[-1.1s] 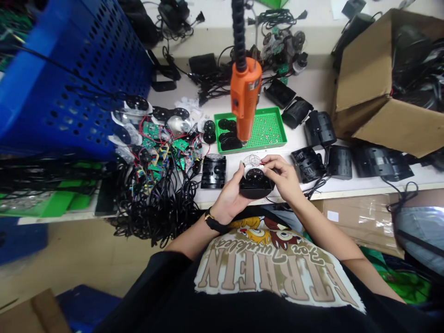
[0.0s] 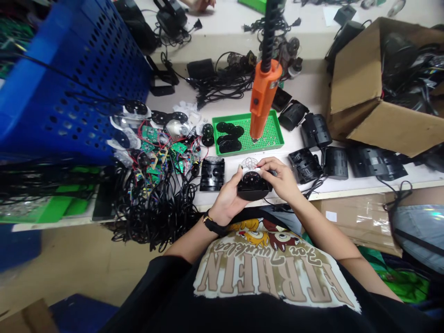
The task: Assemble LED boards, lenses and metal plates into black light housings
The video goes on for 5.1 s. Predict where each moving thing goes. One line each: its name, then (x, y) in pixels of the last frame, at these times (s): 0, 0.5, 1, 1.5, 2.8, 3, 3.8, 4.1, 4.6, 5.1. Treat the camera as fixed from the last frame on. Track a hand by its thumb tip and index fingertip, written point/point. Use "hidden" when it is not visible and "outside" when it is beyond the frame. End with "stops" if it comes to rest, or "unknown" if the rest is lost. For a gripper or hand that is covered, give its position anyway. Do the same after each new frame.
black light housing with lens and LED assembly: (253, 182) (253, 182) (254, 180) (253, 180) (250, 177) (248, 181) (244, 185) (246, 183) stops
left hand: (242, 168)/(254, 171) (240, 167)/(252, 166) (239, 165)/(253, 167) (239, 167)/(254, 170) (244, 162)/(247, 159) (244, 169)/(246, 161) (241, 181)/(232, 163) (242, 174)/(238, 166) (237, 168)/(240, 164) (237, 166)/(243, 163)
right hand: (259, 171)/(260, 176) (258, 170)/(258, 174) (260, 168)/(259, 172) (259, 169)/(258, 171) (269, 170)/(267, 167) (260, 187)/(263, 157) (247, 182)/(243, 169) (249, 174)/(243, 171) (258, 165)/(242, 171) (256, 178)/(255, 178)

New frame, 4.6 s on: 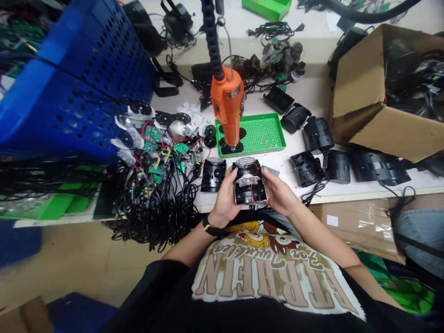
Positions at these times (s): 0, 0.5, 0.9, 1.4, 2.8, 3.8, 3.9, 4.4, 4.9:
left hand: (239, 169)/(242, 165) (239, 167)/(246, 165) (236, 167)/(246, 166) (240, 170)/(254, 169) (241, 171)/(260, 177) (248, 174)/(256, 179) (248, 176)/(255, 178) (243, 168)/(261, 175) (242, 170)/(259, 178)
right hand: (260, 167)/(244, 173) (258, 180)/(257, 180) (257, 183)/(253, 182) (267, 178)/(263, 179) (262, 179)/(260, 177) (266, 180)/(261, 180) (265, 181)/(261, 180) (264, 175)/(261, 174) (263, 177)/(260, 175)

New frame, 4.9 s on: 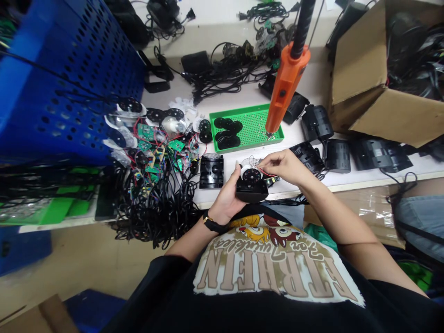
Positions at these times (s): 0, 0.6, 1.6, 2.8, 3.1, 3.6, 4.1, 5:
black light housing with lens and LED assembly: (252, 182) (251, 182) (251, 183) (233, 166) (228, 167) (232, 171) (231, 171) (225, 168)
small wired circuit board: (272, 181) (271, 182) (270, 182) (257, 175) (253, 171) (242, 186) (234, 188) (253, 179)
left hand: (239, 165)/(256, 172) (240, 165)/(256, 171) (243, 168)/(254, 172) (220, 154)/(234, 153) (214, 152)/(230, 155) (223, 162)/(221, 154) (216, 162)/(219, 153) (210, 159)/(213, 150)
right hand: (260, 170)/(258, 169) (260, 171)/(258, 169) (259, 173)/(257, 172) (268, 160)/(255, 149) (250, 181)/(251, 164) (253, 182)/(239, 183) (243, 189)/(233, 190) (262, 176)/(254, 176)

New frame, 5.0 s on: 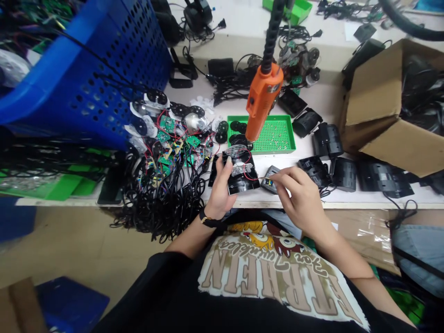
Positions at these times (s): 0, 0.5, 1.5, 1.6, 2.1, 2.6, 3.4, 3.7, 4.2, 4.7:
black light housing with lens and LED assembly: (241, 170) (250, 184) (250, 186) (250, 184) (248, 180) (250, 182) (247, 179) (249, 179) stops
small wired circuit board: (268, 184) (249, 216) (250, 215) (250, 214) (253, 202) (253, 198) (247, 197) (249, 196) (254, 195) (255, 196)
left hand: (230, 159)/(232, 151) (242, 175)/(245, 156) (241, 174)/(246, 158) (241, 174)/(245, 157) (231, 160)/(247, 156) (235, 160)/(250, 162) (235, 162)/(250, 169) (237, 161)/(247, 171) (240, 162)/(249, 165) (243, 164)/(250, 167)
right hand: (278, 183)/(269, 182) (265, 187)/(258, 187) (271, 182)/(267, 181) (266, 183)/(261, 182) (261, 175)/(261, 177) (254, 172)/(255, 176) (263, 161)/(257, 162) (261, 174)/(261, 173) stops

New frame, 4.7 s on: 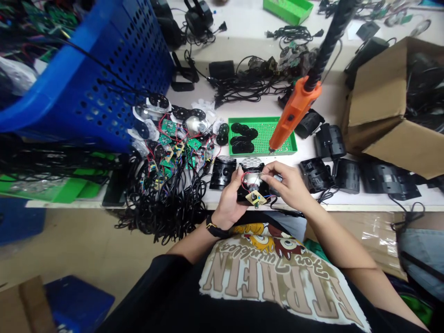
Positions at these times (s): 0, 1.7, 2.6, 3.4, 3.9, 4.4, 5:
black light housing with lens and LED assembly: (253, 182) (247, 182) (261, 178) (255, 182) stops
left hand: (244, 166)/(250, 170) (237, 167)/(243, 166) (250, 163)/(265, 166) (243, 164)/(253, 164) unknown
right hand: (263, 176)/(263, 178) (258, 173)/(259, 179) (269, 175)/(280, 180) (262, 176)/(266, 178) (260, 177)/(265, 179) (261, 177)/(265, 179) (262, 172)/(265, 175)

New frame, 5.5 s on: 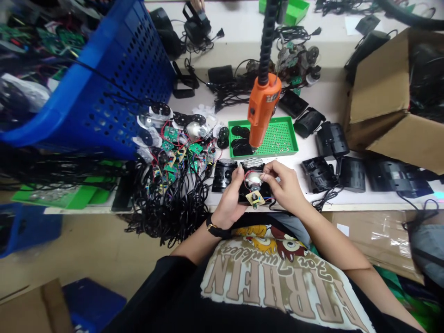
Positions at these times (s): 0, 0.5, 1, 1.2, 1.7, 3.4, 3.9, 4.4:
black light housing with lens and LED assembly: (253, 183) (254, 183) (254, 183) (254, 184) (256, 184) hidden hidden (245, 179)
left hand: (242, 166)/(251, 163) (243, 165)/(252, 162) (244, 167)/(252, 165) (244, 168)/(252, 169) (248, 169)/(252, 175) unknown
right hand: (262, 175)/(266, 178) (263, 175)/(266, 179) (263, 175)/(267, 179) (263, 176)/(267, 180) (265, 177)/(268, 182) (257, 209)/(261, 184) (262, 191)/(256, 186) (255, 195)/(251, 194)

